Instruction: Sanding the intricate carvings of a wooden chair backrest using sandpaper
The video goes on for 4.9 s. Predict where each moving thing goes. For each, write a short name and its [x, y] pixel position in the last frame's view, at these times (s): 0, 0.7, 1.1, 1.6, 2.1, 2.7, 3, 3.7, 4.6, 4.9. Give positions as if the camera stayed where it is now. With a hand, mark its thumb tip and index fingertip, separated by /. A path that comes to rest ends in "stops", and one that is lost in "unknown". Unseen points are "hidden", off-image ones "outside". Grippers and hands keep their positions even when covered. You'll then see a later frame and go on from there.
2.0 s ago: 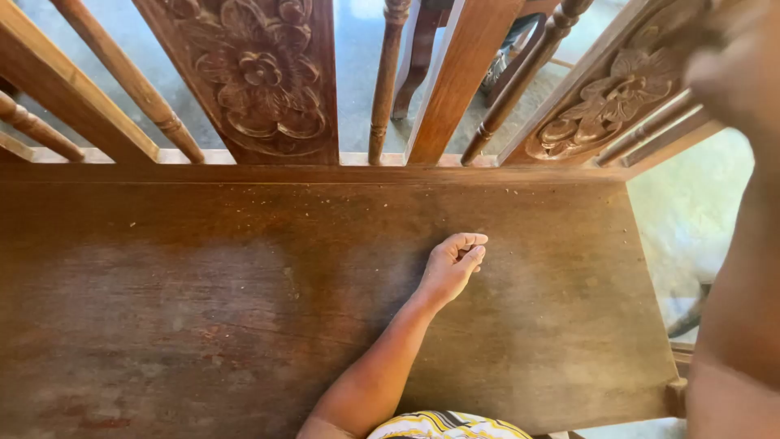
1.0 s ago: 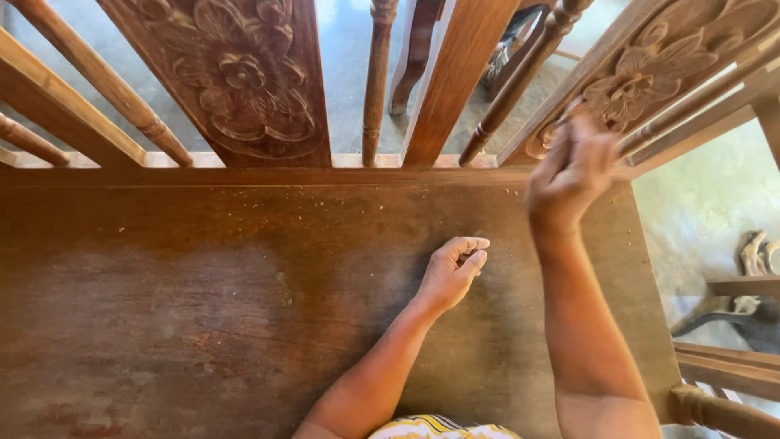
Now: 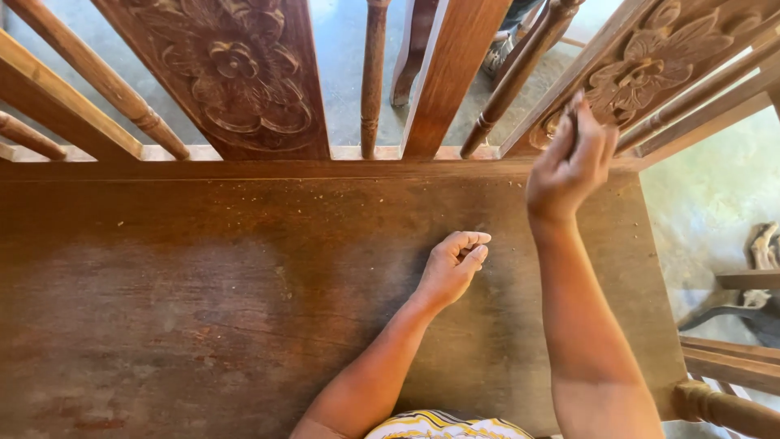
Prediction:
folded brown sandpaper: [574, 107] [554, 146] [568, 147] [633, 125] [619, 121] [594, 136] [618, 133] [560, 130] [568, 172] [550, 201]
left hand: [483, 250]/[486, 241] [488, 253]/[495, 244] [493, 258]/[500, 248] [496, 263]/[501, 255] [501, 266]/[504, 263] [501, 264]/[505, 259] [498, 264]/[504, 256] [500, 267]/[504, 264] [499, 265]/[508, 257] [499, 267]/[507, 258]
right hand: [568, 116]/[572, 103] [543, 157]/[544, 148] [562, 144]/[559, 146] [623, 128]/[625, 121] [604, 131]/[612, 118] [603, 138]/[603, 137] [614, 141]/[612, 138] [553, 135]/[549, 138] [560, 170]/[565, 171] [596, 149]/[611, 145]

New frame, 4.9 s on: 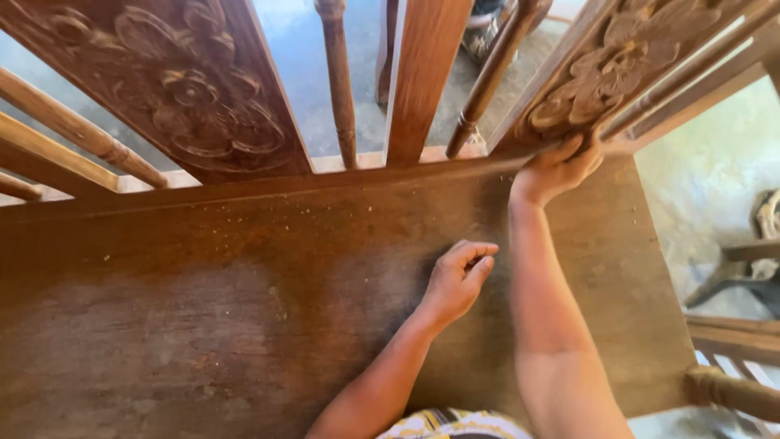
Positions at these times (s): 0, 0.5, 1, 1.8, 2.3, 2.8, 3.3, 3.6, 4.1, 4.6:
folded brown sandpaper: [539, 189] [506, 252] [482, 280] [281, 305] [487, 241] [501, 193] [527, 153] [559, 116] [536, 166] [595, 168]
left hand: [490, 264]/[497, 254] [493, 261]/[480, 236] [493, 288]/[482, 275] [282, 297]/[269, 291] [477, 235]/[465, 229] [470, 221]/[455, 204] [463, 223]/[458, 208] [466, 224]/[462, 208] [469, 220]/[470, 206] [470, 221]/[471, 210]
right hand: [582, 133]/[597, 127] [517, 246]/[517, 246] [505, 281]/[505, 255] [542, 203]/[556, 183] [522, 221]/[482, 217] [517, 192]/[510, 195] [525, 172]/[526, 142] [566, 131]/[580, 101] [530, 180]/[525, 181] [605, 172]/[602, 163]

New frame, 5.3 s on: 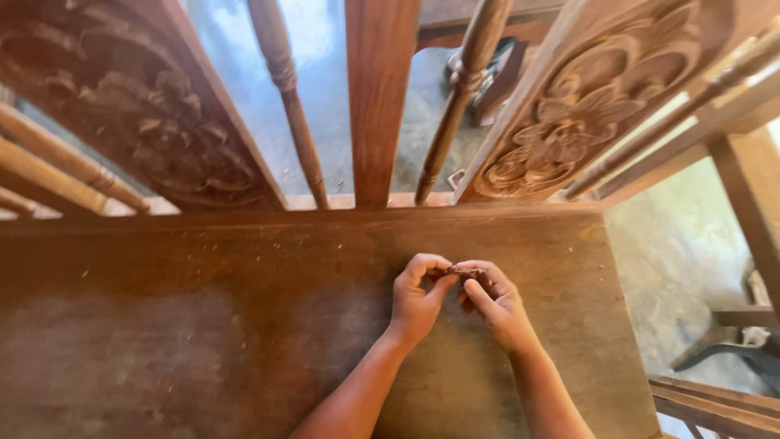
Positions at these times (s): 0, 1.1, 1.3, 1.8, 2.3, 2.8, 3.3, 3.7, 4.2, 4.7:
folded brown sandpaper: [463, 273] [649, 180] [719, 70] [715, 42] [699, 36] [696, 32] hidden hidden hidden hidden
left hand: [459, 278]/[452, 268] [462, 287]/[454, 251] [457, 287]/[452, 254] [457, 288]/[456, 255] [457, 290]/[455, 256] [458, 292]/[457, 258] [459, 292]/[459, 259] [455, 294]/[460, 266] [453, 287]/[459, 261] [450, 284]/[456, 259]
right hand: [469, 282]/[462, 266] [657, 159]/[650, 193] [723, 45]/[732, 42] [718, 15]/[727, 16] [709, 2]/[715, 17] [710, 24]/[703, 4] [706, 20]/[693, 11] [638, 81]/[622, 87] [713, 53]/[703, 30] [713, 70]/[702, 65]

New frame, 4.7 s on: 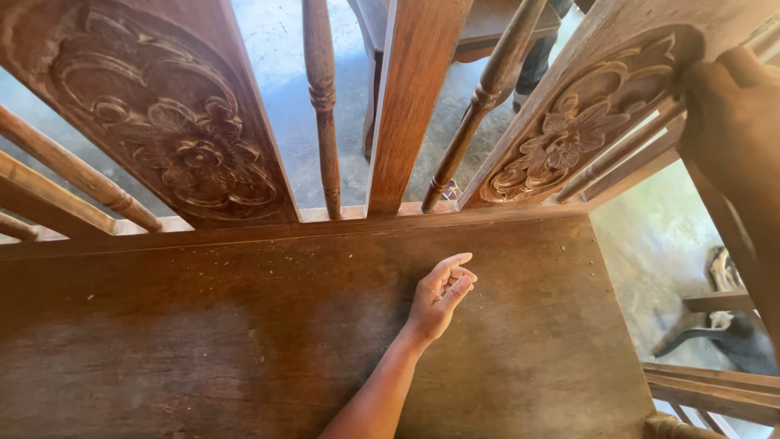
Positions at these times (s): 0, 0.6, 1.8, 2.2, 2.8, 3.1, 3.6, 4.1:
left hand: [467, 283]/[470, 258] [472, 287]/[474, 263] [474, 284]/[480, 267] [474, 284]/[481, 267] [478, 289]/[484, 273] [477, 286]/[484, 271] [478, 284]/[485, 274] [460, 272]/[475, 266]
right hand: [697, 84]/[688, 80] [683, 59]/[691, 67] [647, 74]/[648, 59] [664, 65]/[660, 66] [646, 70]/[651, 68] [636, 68]/[642, 67] [650, 108]/[646, 106] [430, 255]/[427, 250]

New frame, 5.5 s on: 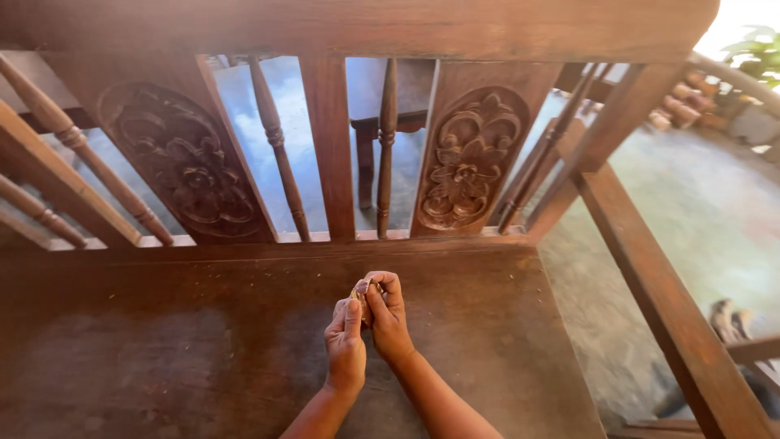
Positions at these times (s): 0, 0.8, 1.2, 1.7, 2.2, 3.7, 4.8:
left hand: [355, 305]/[369, 309] [511, 153]/[506, 160] [545, 108]/[540, 134] [543, 117]/[540, 132] [524, 119]/[524, 126] [488, 162]/[491, 166] [530, 137]/[521, 142]
right hand: [368, 289]/[369, 281] [395, 271]/[388, 262] [397, 279]/[388, 279] [398, 280]/[386, 269] [395, 281]/[384, 273] [392, 285]/[383, 279] [397, 277]/[386, 272]

